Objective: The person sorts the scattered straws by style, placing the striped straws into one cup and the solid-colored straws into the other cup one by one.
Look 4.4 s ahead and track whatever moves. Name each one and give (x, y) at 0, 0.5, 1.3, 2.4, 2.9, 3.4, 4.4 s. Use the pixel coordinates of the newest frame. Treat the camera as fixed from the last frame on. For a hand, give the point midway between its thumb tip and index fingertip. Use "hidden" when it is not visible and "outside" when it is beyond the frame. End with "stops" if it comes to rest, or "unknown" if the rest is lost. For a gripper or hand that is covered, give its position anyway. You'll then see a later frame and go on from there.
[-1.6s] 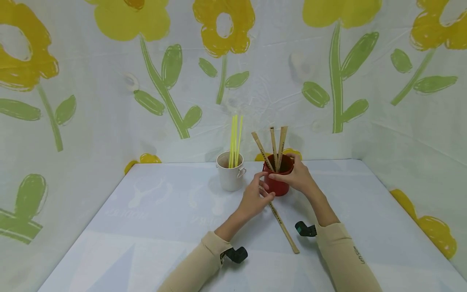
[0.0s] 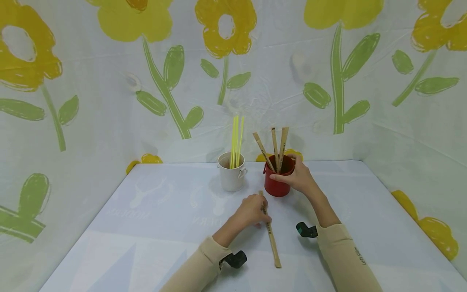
brown paper-wrapped straw: (269, 228) (261, 229) (257, 225) (256, 203) (264, 183) (271, 139) (276, 150)
left hand: (269, 216) (265, 213) (262, 206) (259, 184) (262, 163) (268, 130) (274, 138)

